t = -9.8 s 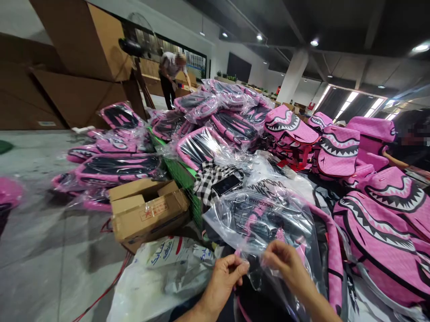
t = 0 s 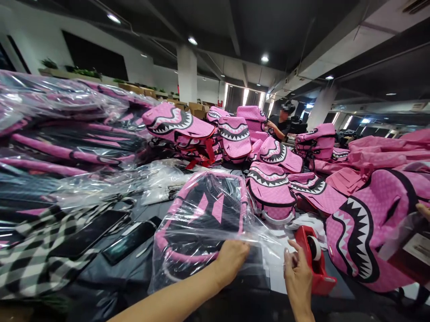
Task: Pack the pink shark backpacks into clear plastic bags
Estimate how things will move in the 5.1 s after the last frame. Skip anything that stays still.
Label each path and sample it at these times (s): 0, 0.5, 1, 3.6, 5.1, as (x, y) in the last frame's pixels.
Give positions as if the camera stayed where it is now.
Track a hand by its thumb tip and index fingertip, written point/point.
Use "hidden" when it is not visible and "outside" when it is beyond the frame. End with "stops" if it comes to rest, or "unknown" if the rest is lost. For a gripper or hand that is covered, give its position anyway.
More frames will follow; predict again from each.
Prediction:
clear plastic bag: (212, 233) (203, 243) (208, 241) (205, 241) (208, 233)
left hand: (245, 250)/(254, 244) (251, 233)/(255, 236) (218, 295)/(227, 270) (110, 292)/(111, 308) (204, 264)/(200, 268)

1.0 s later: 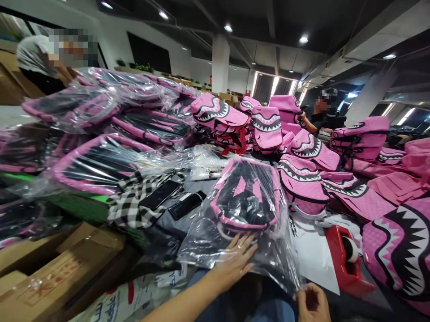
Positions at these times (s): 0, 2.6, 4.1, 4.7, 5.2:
clear plastic bag: (242, 219) (242, 218) (243, 212) (244, 212) (239, 209)
left hand: (250, 264)/(258, 247) (180, 237)/(178, 249) (243, 236)/(239, 239) (245, 232)/(240, 240) (245, 232)/(236, 239)

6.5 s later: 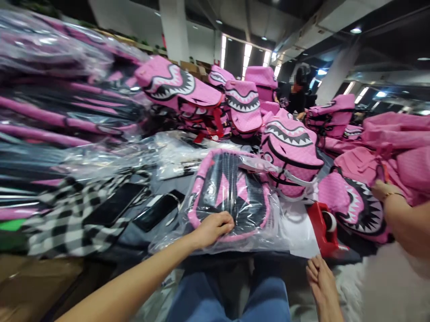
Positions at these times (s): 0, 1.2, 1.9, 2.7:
left hand: (233, 226)/(227, 233) (206, 245)/(205, 240) (203, 229)/(195, 232) (202, 224)/(191, 232)

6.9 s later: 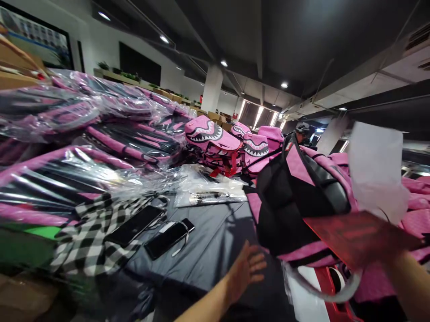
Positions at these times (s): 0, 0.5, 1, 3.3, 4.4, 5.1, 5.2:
pink and black shark backpack: hidden (228, 263) (226, 242) (230, 238) (235, 234) (231, 239) (230, 240)
left hand: (247, 242)/(260, 249) (184, 252)/(189, 242) (201, 196)/(192, 202) (264, 220)/(267, 224) (267, 212)/(274, 209) (243, 266)/(248, 268) (246, 275)/(241, 282)

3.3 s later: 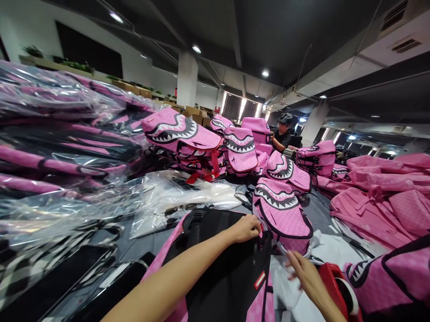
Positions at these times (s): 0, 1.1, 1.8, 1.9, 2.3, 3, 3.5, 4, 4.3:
pink and black shark backpack: (215, 268) (216, 280) (213, 280) (211, 281) (211, 273) (212, 315) (216, 296) (216, 265) (216, 267)
left hand: (256, 235)/(261, 238) (260, 230)/(268, 224) outside outside (199, 216)/(189, 205) (197, 256)/(205, 247) (232, 242)/(220, 218) (225, 223)/(217, 210) (220, 211)/(213, 209)

